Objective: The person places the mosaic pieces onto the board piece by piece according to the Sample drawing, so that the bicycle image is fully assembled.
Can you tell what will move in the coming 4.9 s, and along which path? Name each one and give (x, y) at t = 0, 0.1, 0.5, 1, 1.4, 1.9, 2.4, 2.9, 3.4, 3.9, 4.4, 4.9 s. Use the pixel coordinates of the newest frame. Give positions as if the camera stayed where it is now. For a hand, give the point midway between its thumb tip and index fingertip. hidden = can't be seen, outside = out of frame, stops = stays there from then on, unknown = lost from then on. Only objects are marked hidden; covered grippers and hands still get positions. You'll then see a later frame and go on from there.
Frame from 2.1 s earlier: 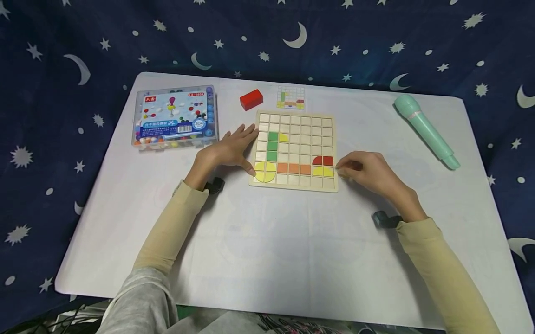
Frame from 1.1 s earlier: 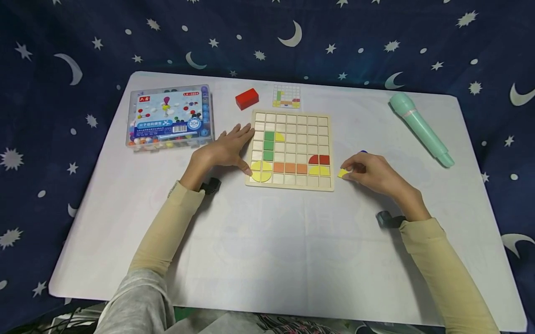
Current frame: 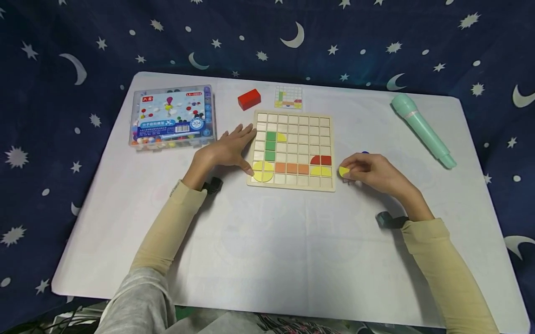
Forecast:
yellow quarter-circle mosaic piece: (344, 172) (340, 172) (326, 174) (317, 179) stops
yellow quarter-circle mosaic piece: hidden hidden hidden hidden (367, 173) (367, 173) (367, 173) (367, 173) (366, 172) (366, 171) (365, 172) (353, 174)
right hand: (346, 173) (343, 174) (331, 176) (321, 179) (318, 180) (316, 182) (322, 183) (346, 177) (370, 173) (371, 172) (369, 171) (359, 173)

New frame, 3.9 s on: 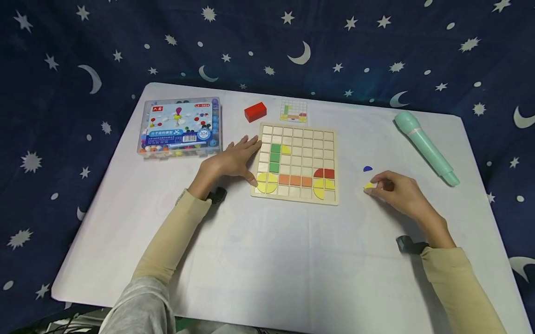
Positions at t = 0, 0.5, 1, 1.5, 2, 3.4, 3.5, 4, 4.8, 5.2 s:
yellow quarter-circle mosaic piece: (369, 186) (368, 187) (356, 188) (342, 191) (331, 195) stops
right hand: (374, 187) (372, 186) (362, 187) (346, 190) (336, 194) (341, 186) (346, 183) (367, 169) stops

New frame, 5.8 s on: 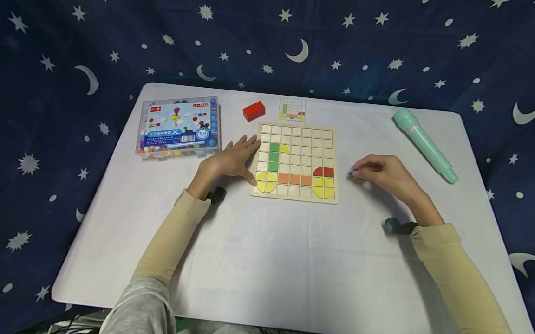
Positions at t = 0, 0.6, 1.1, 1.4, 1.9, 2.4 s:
blue semicircle mosaic piece: (352, 173) (328, 180) (311, 184) (301, 185) (293, 189) (294, 188)
right hand: (358, 172) (334, 179) (316, 183) (306, 184) (297, 189) (299, 190)

